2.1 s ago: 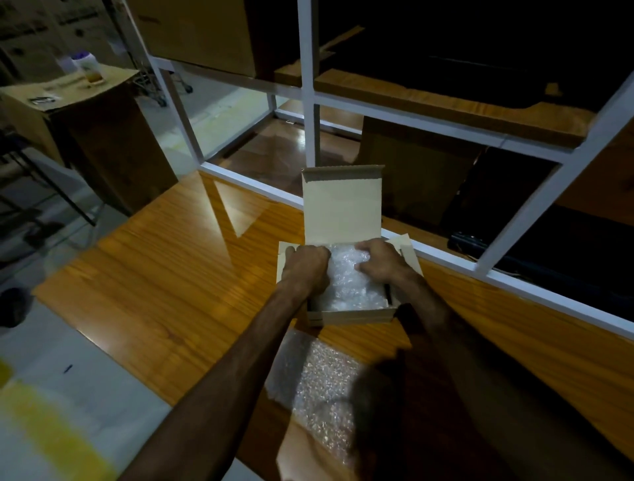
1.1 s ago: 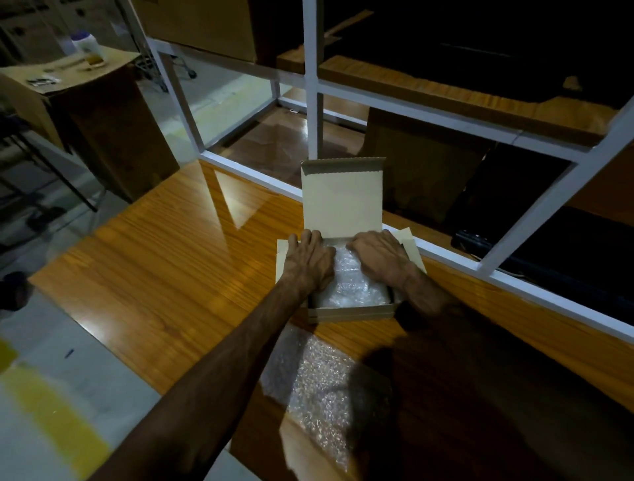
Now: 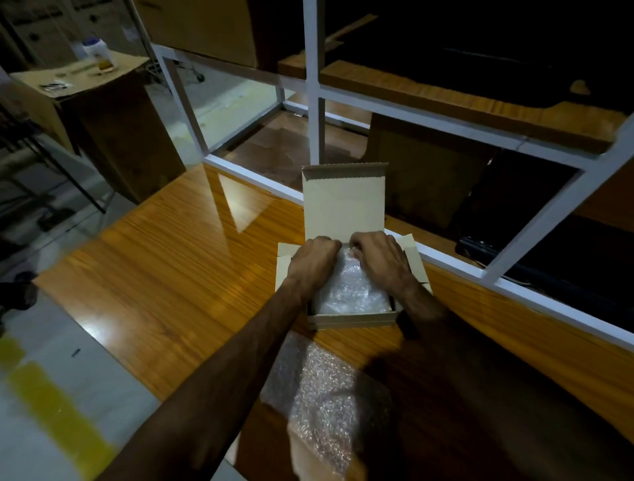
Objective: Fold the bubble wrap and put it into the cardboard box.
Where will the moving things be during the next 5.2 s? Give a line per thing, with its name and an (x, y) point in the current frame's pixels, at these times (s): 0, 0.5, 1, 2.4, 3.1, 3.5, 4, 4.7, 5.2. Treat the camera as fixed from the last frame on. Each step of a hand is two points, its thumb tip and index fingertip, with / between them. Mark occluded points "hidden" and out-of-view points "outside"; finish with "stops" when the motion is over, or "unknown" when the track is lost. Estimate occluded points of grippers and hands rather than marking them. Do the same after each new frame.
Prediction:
clear bubble wrap sheet: (325, 397) (325, 397) (325, 397) (325, 397) (325, 397) (325, 397) (325, 397) (314, 382) (325, 379)
left hand: (333, 261)/(334, 252) (331, 283)/(326, 267) (335, 276)/(333, 252) (341, 282)/(334, 261) (336, 282)/(330, 254) (328, 292)/(322, 267) (335, 303)/(336, 284) (272, 375)/(257, 352) (258, 383)/(259, 387)
right hand: (354, 249)/(353, 247) (364, 277)/(356, 250) (359, 267)/(358, 253) (365, 284)/(362, 247) (370, 281)/(365, 246) (364, 289)/(361, 266) (370, 280)/(366, 272) (350, 393)/(354, 363) (374, 385)/(381, 363)

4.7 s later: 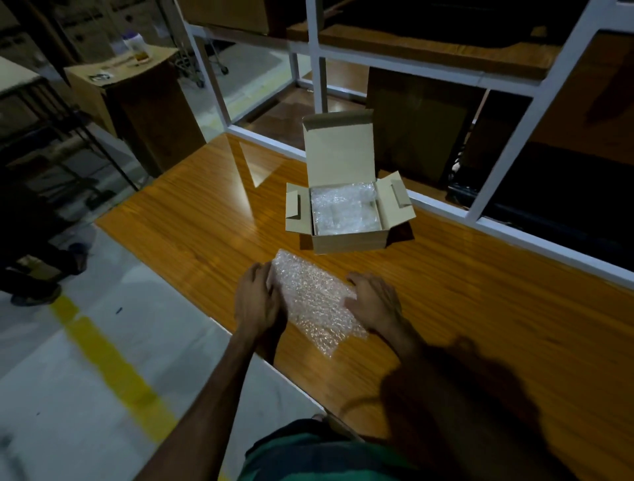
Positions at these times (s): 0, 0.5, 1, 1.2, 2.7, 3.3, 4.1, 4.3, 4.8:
clear bubble wrap sheet: (315, 300) (324, 295) (335, 305) (334, 300) (321, 293) (327, 290) (327, 292) (334, 297) (349, 309)
left hand: (278, 278)/(268, 267) (268, 283)/(269, 288) (292, 294)/(267, 272) (293, 301)/(284, 271) (288, 271)/(278, 259) (316, 293)/(318, 267) (296, 285)/(273, 275) (296, 291)/(285, 291) (331, 298)/(332, 268)
right hand: (342, 299)/(347, 279) (361, 288)/(367, 274) (387, 306)/(377, 285) (394, 316)/(369, 289) (343, 328)/(349, 323) (321, 294)/(329, 264) (356, 292)/(370, 268) (370, 287)/(369, 273) (373, 300)/(375, 301)

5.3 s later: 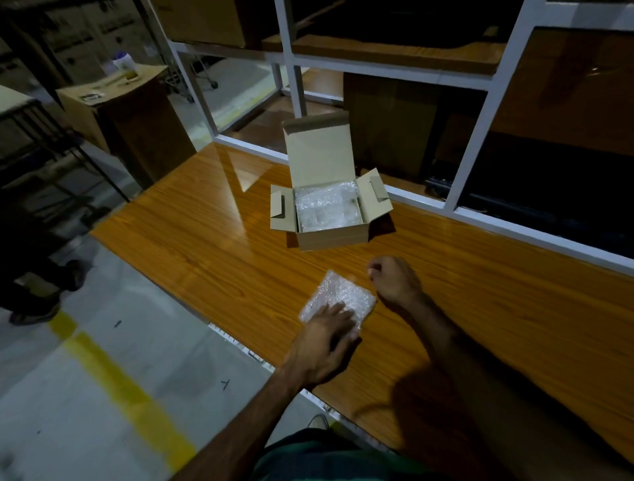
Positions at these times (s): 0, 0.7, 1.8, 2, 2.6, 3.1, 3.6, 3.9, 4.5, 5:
clear bubble wrap sheet: (339, 301) (334, 307) (334, 233) (329, 214) (328, 203) stops
left hand: (353, 328)/(357, 320) (330, 322)/(315, 293) (311, 240)/(307, 229) (308, 225)/(306, 211) (323, 223)/(318, 209) (328, 222)/(316, 193) (321, 218)/(316, 196) (318, 224)/(314, 193) (318, 226)/(314, 193) (320, 221)/(311, 191)
right hand: (373, 269)/(367, 274) (343, 292)/(345, 268) (359, 243)/(350, 236) (350, 223)/(349, 205) (336, 213)/(341, 188) (326, 219)/(340, 189) (336, 207)/(338, 191) (335, 208)/(336, 187) (329, 215)/(338, 187) (331, 219)/(340, 185)

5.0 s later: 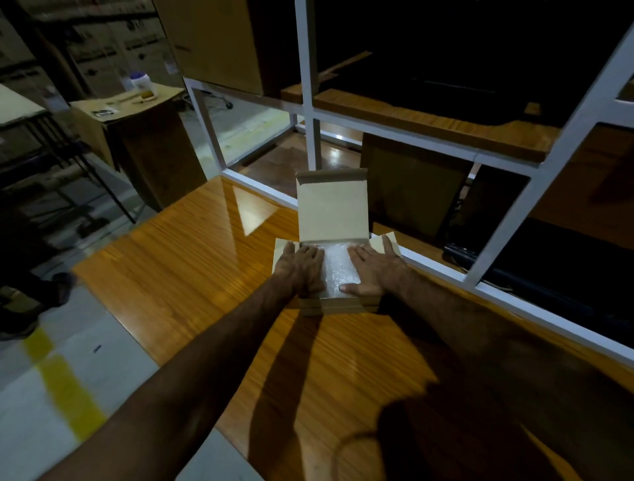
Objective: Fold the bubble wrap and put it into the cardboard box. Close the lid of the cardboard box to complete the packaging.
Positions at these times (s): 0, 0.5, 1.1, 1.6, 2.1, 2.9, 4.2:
left hand: (326, 285)/(319, 249) (312, 270)/(299, 247) (292, 271)/(281, 257) (299, 266)/(294, 259) (337, 284)/(320, 273) (351, 285)/(319, 273) (356, 290)/(287, 259)
right hand: (339, 285)/(351, 245) (356, 275)/(360, 261) (386, 271)/(392, 264) (383, 261)/(386, 257) (365, 273)/(371, 253) (358, 284)/(354, 267) (380, 223)/(369, 226)

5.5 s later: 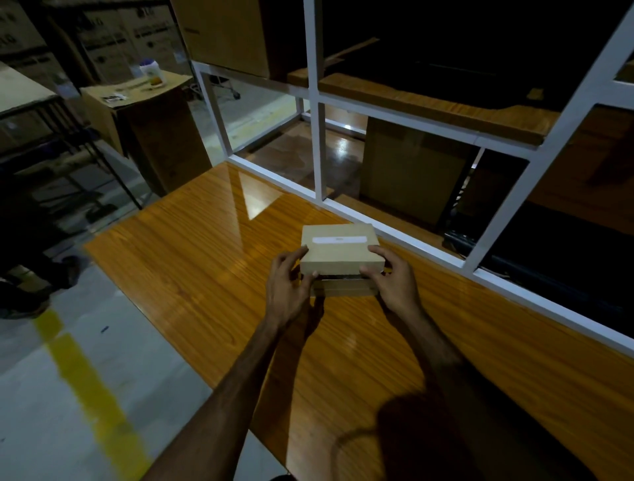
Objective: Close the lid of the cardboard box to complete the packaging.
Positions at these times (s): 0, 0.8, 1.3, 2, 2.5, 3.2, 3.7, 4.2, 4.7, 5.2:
small cardboard box: (341, 257) (341, 258) (340, 257) (340, 255) (340, 257) (349, 264) (345, 246) (339, 242) (335, 244) (330, 243)
left hand: (318, 271)/(302, 246) (310, 282)/(312, 264) (328, 300)/(326, 272) (326, 278)/(325, 278) (320, 276)/(312, 271) (313, 260)/(303, 252) (283, 248)/(279, 248) (273, 245)/(272, 250) (277, 237)/(269, 238) unknown
right hand: (363, 266)/(370, 245) (369, 278)/(369, 266) (368, 290)/(365, 273) (359, 283)/(360, 275) (362, 270)/(369, 266) (372, 263)/(394, 252) (328, 256)/(378, 252) (318, 256)/(369, 251) (371, 247)/(399, 248) unknown

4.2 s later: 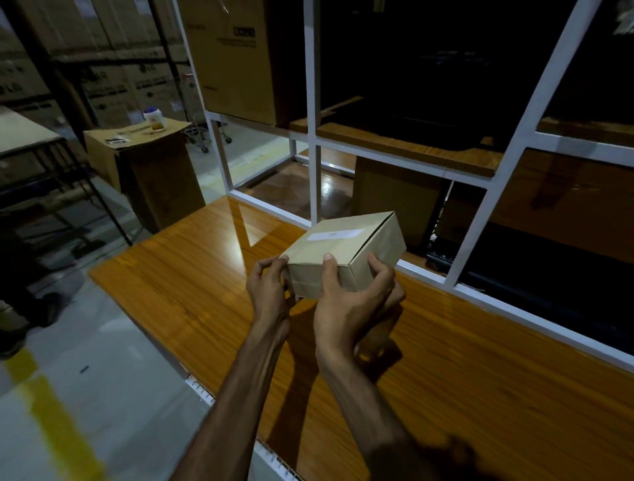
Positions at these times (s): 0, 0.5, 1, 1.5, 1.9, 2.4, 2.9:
small cardboard box: (343, 251) (340, 251) (336, 251) (332, 251) (331, 262) stops
right hand: (328, 259)/(368, 255) (369, 252)/(391, 254) unknown

